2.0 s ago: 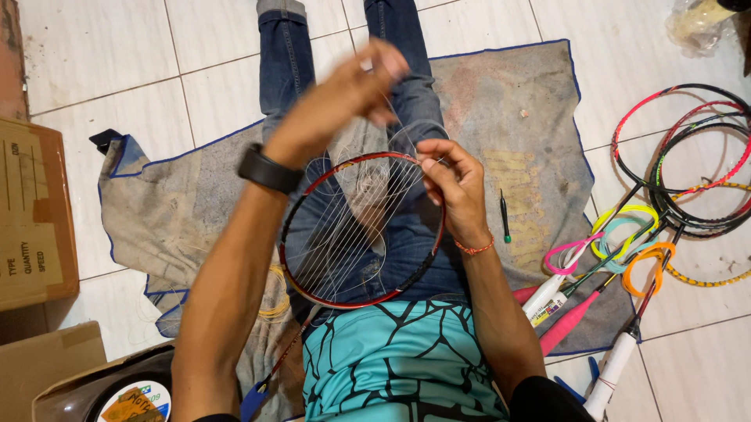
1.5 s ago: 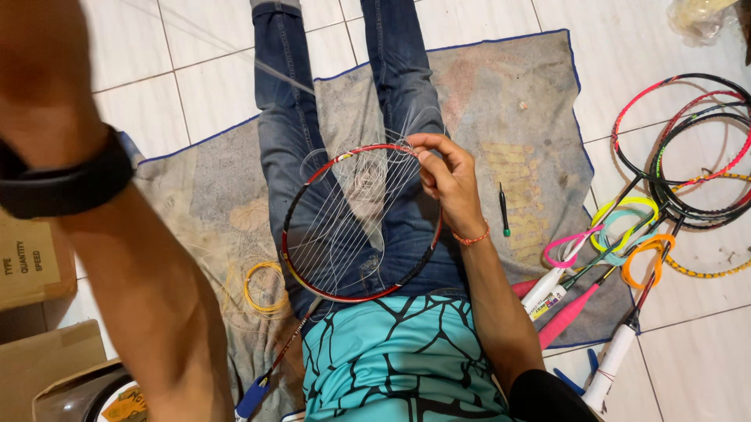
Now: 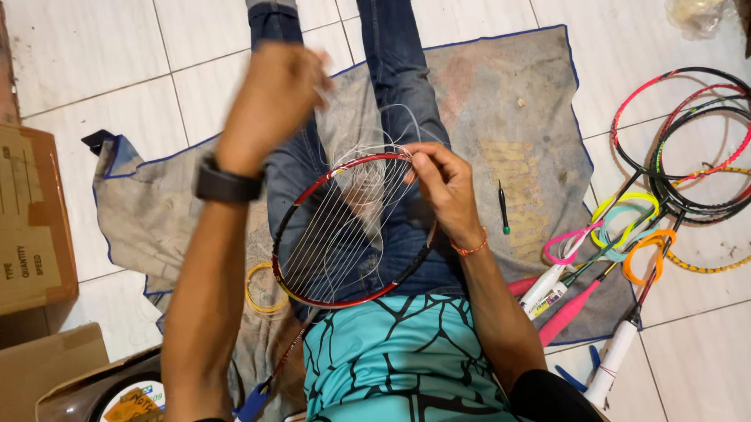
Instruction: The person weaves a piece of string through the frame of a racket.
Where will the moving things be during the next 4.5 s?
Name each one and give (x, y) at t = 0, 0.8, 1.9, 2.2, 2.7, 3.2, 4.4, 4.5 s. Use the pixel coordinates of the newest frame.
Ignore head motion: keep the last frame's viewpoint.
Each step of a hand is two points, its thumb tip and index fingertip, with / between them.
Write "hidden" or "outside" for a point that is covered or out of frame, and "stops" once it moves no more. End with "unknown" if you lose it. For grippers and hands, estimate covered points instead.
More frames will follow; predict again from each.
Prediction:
white racket string: (370, 185) hidden (360, 242) (381, 199) (374, 209) (371, 191) (376, 185) (377, 183)
right hand: (416, 154)/(403, 149) (417, 156)/(405, 155) (413, 159)/(405, 153) (412, 157)/(409, 150) (414, 150)/(409, 154) (433, 153)/(429, 160) (484, 117)/(466, 114) (504, 111)/(488, 94)

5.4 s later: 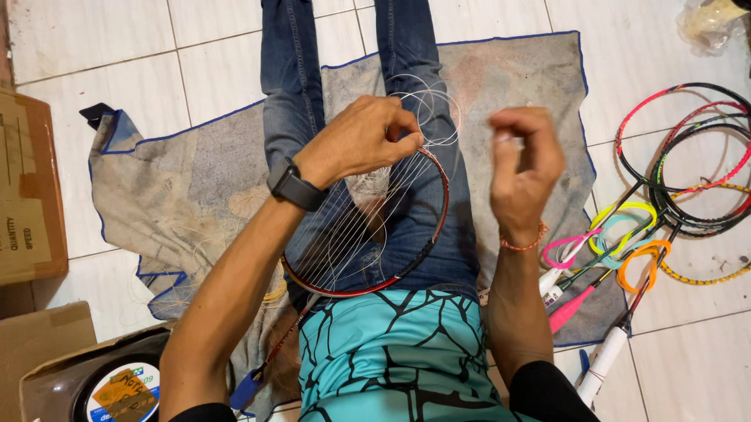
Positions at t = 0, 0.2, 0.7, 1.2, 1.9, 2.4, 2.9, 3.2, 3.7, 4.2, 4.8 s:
white racket string: (387, 185) (385, 183) (384, 180) (378, 177) (375, 178) (369, 152) (367, 179) (419, 147) (371, 181) (387, 205) (387, 196)
left hand: (419, 140)/(420, 145) (423, 142)/(419, 146) (395, 78)/(397, 98) (330, 64)/(334, 73) (334, 85)/(333, 78) (437, 181)/(449, 159) (151, 13)/(184, 24) (391, 149)/(397, 82) (106, 23)/(119, 9) (427, 149)/(429, 143) (442, 149)/(437, 156)
right hand: (501, 129)/(493, 117) (445, 148)/(438, 138) (425, 161)/(413, 140) (534, 129)/(560, 96) (531, 90)/(503, 111) (492, 99)/(466, 125) (560, 111)/(540, 135) (462, 144)/(448, 170) (499, 133)/(479, 148) (522, 58)/(499, 80) (499, 5)/(469, 16)

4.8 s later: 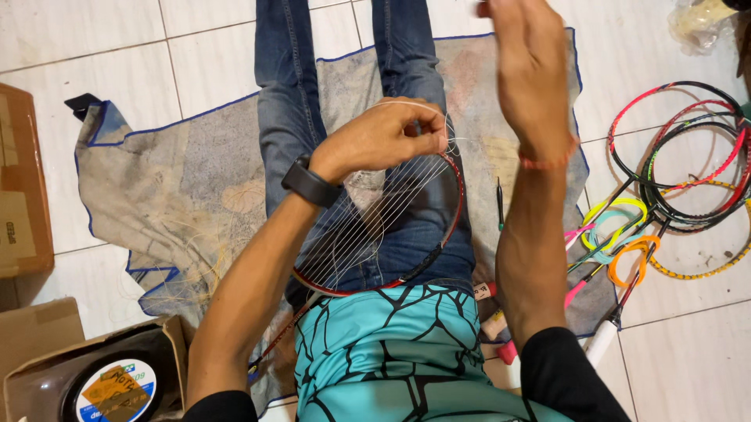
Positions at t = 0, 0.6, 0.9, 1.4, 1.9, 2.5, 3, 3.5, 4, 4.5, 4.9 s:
left hand: (445, 144)/(440, 150) (444, 141)/(432, 148) (444, 139)/(431, 149) (438, 138)/(435, 141) (444, 142)/(435, 140) (435, 137)/(445, 133) (436, 142)/(450, 126) (437, 141)/(447, 128) (436, 142)/(445, 126) (441, 140)/(454, 120) (449, 147)/(441, 153)
right hand: outside/(477, 7) (453, 132)/(447, 139) (492, 113)/(488, 112) (444, 149)/(441, 145) (443, 157)/(453, 147) (490, 125)/(485, 111) (442, 145)/(444, 138) (485, 121)/(476, 115) (451, 136)/(450, 136) (605, 97)/(606, 54) (540, 98)/(605, 48)

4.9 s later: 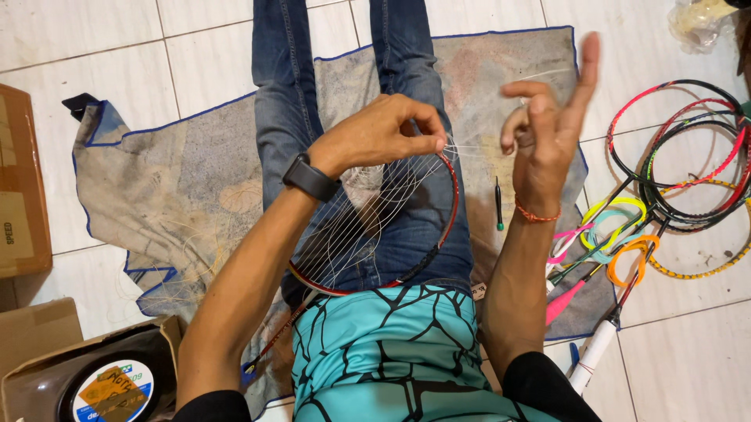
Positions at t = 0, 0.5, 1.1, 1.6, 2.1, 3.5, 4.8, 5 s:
left hand: (447, 146)/(439, 151) (427, 108)/(427, 122) (401, 77)/(400, 89) (398, 86)/(398, 94) (409, 110)/(409, 121) (426, 110)/(422, 113) (438, 142)/(432, 144) (431, 137)/(427, 143)
right hand: (539, 96)/(604, 45) (494, 114)/(486, 106) (477, 136)/(465, 133) (436, 174)/(454, 167) (457, 120)/(435, 123) (467, 79)/(449, 81) (435, 166)/(446, 164) (583, 234)/(590, 238)

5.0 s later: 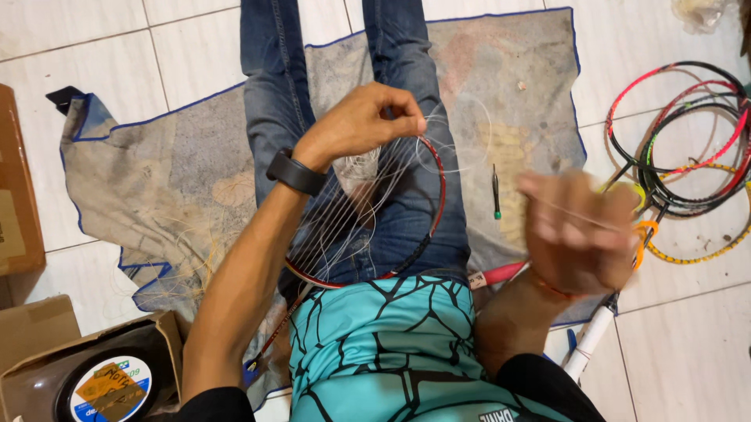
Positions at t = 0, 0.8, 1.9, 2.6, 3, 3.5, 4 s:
red and black badminton racket: (359, 216) (355, 216) (363, 220) (359, 218) (342, 217) (337, 220) (334, 222)
white racket string: (375, 175) (371, 177) (378, 182) (372, 169) (361, 168) (358, 168) (355, 170)
left hand: (425, 128)/(421, 134) (413, 136)/(412, 131) (428, 124)/(424, 129) (420, 127)/(416, 134) (390, 127)/(392, 127) (384, 127)/(386, 126) (380, 127)/(384, 132)
right hand: (581, 226)/(588, 230) (483, 137)/(466, 129) (447, 114)/(438, 126) (508, 104)/(501, 79) (496, 103)/(484, 112) (413, 121)/(404, 109) (481, 88)/(473, 96)

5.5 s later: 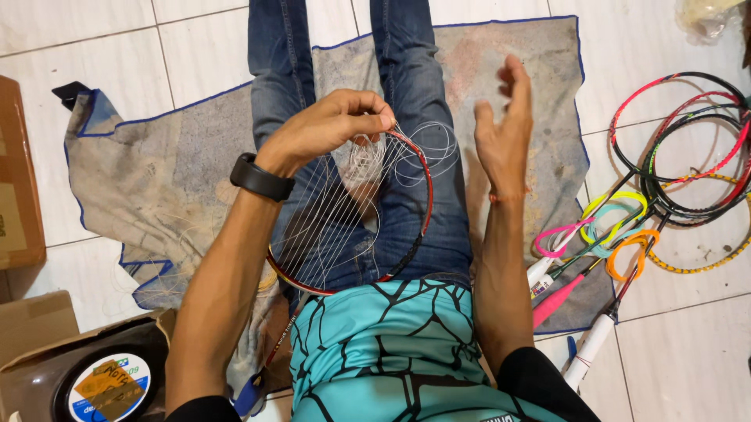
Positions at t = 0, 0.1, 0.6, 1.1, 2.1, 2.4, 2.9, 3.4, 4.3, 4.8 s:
red and black badminton racket: (346, 217) (347, 215) (342, 219) (343, 213) (337, 224) (341, 229) (343, 231) (343, 234) (356, 244) (356, 244)
white racket string: (368, 165) (369, 164) (365, 168) (366, 162) (362, 172) (367, 179) (366, 178) (368, 182) (365, 248) (357, 137)
left hand: (391, 121)/(391, 130) (394, 121)/(393, 129) (383, 110)/(402, 103) (241, 10)/(243, 12) (370, 70)/(361, 84) (379, 88)/(392, 52) (340, 57)/(343, 56) (365, 124)/(339, 155) (440, 128)/(458, 134) (467, 204)/(453, 145)
right hand: (485, 100)/(500, 62) (481, 114)/(483, 72) (402, 133)/(403, 127) (404, 141)/(410, 138) (413, 154)/(405, 133) (416, 158)/(406, 136) (419, 159)/(409, 139) (420, 158)/(410, 141) (478, 151)/(454, 148) (466, 197)/(460, 219)

